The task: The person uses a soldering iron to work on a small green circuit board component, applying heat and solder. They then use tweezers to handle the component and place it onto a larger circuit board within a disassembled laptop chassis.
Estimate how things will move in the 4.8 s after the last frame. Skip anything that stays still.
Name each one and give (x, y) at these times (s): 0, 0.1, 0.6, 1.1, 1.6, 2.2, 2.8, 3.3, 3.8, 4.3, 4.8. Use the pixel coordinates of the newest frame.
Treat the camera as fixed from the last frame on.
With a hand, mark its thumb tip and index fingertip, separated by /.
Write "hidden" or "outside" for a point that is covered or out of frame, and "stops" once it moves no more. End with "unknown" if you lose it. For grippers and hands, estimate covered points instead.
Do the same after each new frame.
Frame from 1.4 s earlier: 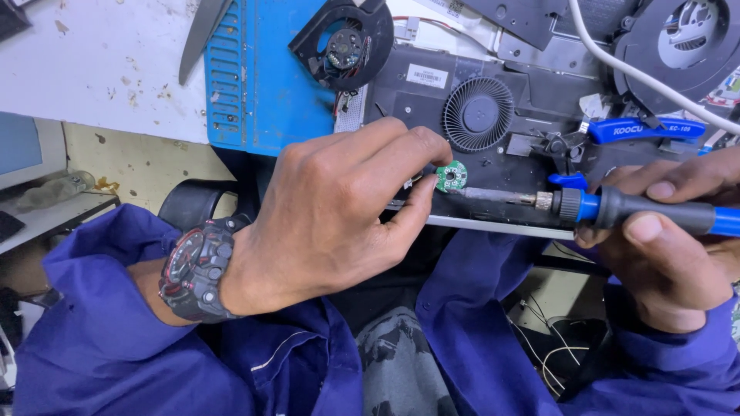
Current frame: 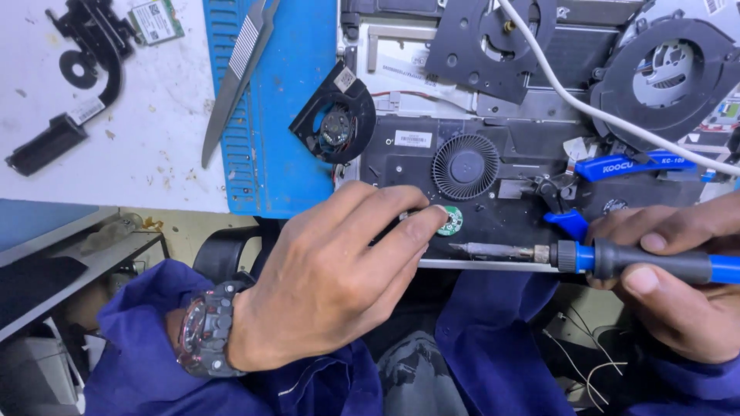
blue soldering iron: (622, 261) (621, 262) (624, 272) (619, 279) (623, 278) (625, 286) (616, 277) stops
small round green circuit board: (450, 221) (449, 216) (441, 201) (426, 204) (431, 205) (438, 210) (442, 210) (443, 210) (444, 211) (441, 208) (448, 207)
left hand: (421, 231)/(435, 214) (420, 224)/(435, 212) (419, 213)/(430, 208) (426, 206)/(440, 201) (414, 246)/(427, 232) (428, 258)/(421, 244) (417, 252)/(417, 243) (424, 252)/(422, 244) (424, 252)/(422, 244) (429, 249)/(426, 242) (433, 248)/(428, 238)
right hand: (633, 266)/(609, 273) (630, 268)/(619, 266) (638, 292)/(631, 270) (630, 300)/(621, 281) (634, 297)/(625, 273) (617, 292)/(597, 290) (609, 287)/(600, 289) (609, 284)/(593, 286) (626, 293)/(618, 265) (631, 292)/(623, 261) (628, 292)/(616, 259)

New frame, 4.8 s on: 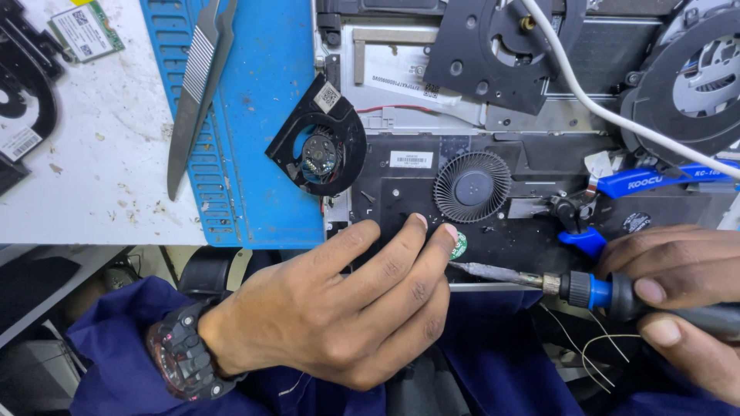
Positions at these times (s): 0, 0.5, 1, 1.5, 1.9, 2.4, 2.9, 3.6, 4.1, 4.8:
blue soldering iron: (641, 302) (633, 299) (631, 297) (632, 298) (631, 296) (632, 296) (631, 295) (644, 292) (622, 296) (616, 298)
small round green circuit board: (458, 244) (461, 244) (461, 243) (462, 244) (462, 243) (462, 243) (461, 243) (449, 247) (440, 254) (427, 259)
left hand: (443, 296)/(435, 276) (443, 294)/(438, 277) (447, 288)/(444, 271) (448, 288)/(445, 271) (448, 292)/(446, 270) (446, 289)/(444, 272) (446, 281)/(446, 270) (424, 274)/(437, 253) (433, 262)/(420, 264) (414, 259)/(397, 273)
right hand: (656, 325)/(645, 288) (646, 317)/(638, 287) (646, 317)/(633, 285) (648, 316)/(635, 287) (647, 318)/(636, 287) (650, 314)/(635, 281) (649, 312)/(638, 282) (663, 304)/(661, 274) (632, 313)/(625, 281) (630, 320)/(618, 286)

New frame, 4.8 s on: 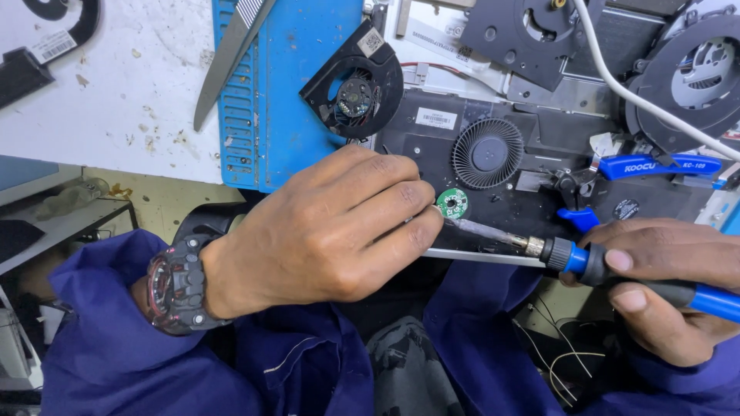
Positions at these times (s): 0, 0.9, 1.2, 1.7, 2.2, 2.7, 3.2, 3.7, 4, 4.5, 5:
blue soldering iron: (610, 270) (609, 271) (609, 269) (612, 269) (610, 268) (606, 267) (607, 267) (605, 267) (610, 267) (631, 267) (637, 268)
left hand: (439, 203)/(421, 216) (437, 205)/(422, 214) (436, 201)/(421, 214) (443, 207)/(427, 211) (441, 205)/(426, 211) (440, 201)/(422, 214) (442, 206)/(426, 212) (441, 204)/(424, 213) (440, 201)/(424, 213) (441, 202)/(422, 213) (433, 205)/(443, 206)
right hand: (622, 290)/(613, 259) (623, 291)/(612, 258) (623, 288)/(616, 258) (627, 287)/(616, 259) (625, 286)/(612, 257) (621, 289)/(616, 255) (620, 288)/(609, 255) (620, 289)/(612, 257) (624, 279)/(620, 255) (656, 285)/(651, 257) (664, 289)/(656, 262)

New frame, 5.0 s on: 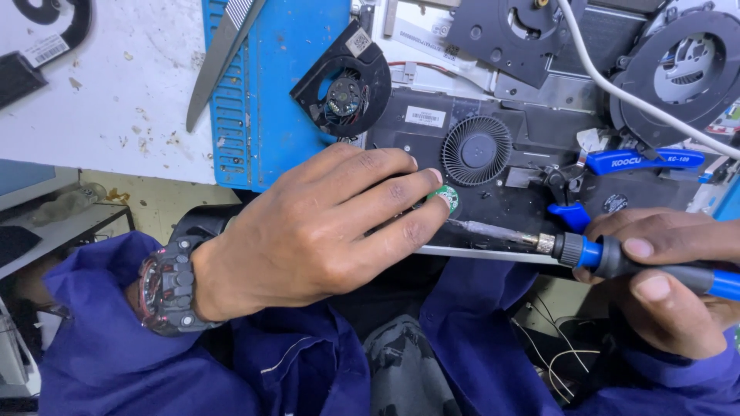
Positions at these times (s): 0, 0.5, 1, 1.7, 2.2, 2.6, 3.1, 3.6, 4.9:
blue soldering iron: (624, 261) (609, 257) (604, 254) (611, 252) (609, 253) (606, 253) (609, 252) (611, 251) (541, 306)
left hand: (424, 202)/(433, 203) (441, 213)/(470, 192) (434, 199)/(479, 178) (433, 199)/(479, 181) (435, 207)/(480, 182) (428, 197)/(483, 174) (428, 196)/(484, 170) (428, 195)/(483, 170) (464, 367)/(450, 366)
right hand: (650, 282)/(642, 256) (620, 271)/(615, 242) (616, 267)/(605, 240) (623, 265)/(622, 235) (626, 263)/(623, 234) (615, 264)/(610, 235) (621, 264)/(614, 237) (622, 266)/(618, 234) (550, 330)/(547, 285)

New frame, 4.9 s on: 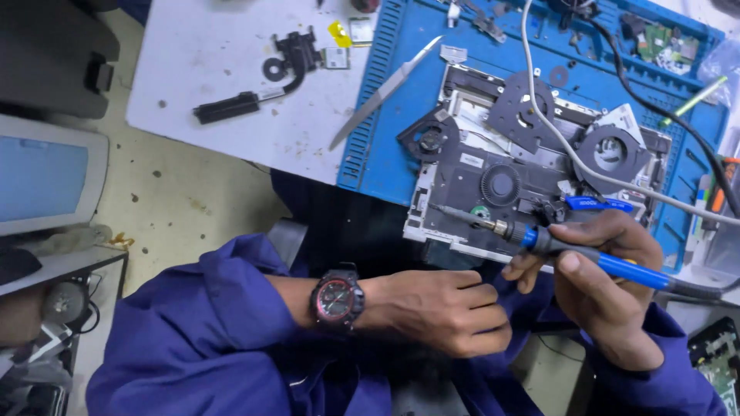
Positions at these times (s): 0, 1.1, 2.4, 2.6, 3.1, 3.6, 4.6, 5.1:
blue soldering iron: (557, 246) (466, 220) (482, 222) (540, 226) (618, 253) (587, 253) stops
left hand: (503, 320)/(490, 327) (478, 310)/(467, 322) (478, 308)/(471, 314) (480, 308)/(472, 317) (502, 251)/(499, 261) (482, 221)/(510, 194) (482, 218)/(503, 193) (479, 217)/(503, 193)
right hand: (564, 257)/(559, 235) (472, 227)/(457, 201) (485, 223)/(472, 207) (553, 242)/(535, 200) (615, 251)/(624, 244) (574, 250)/(582, 241) stops

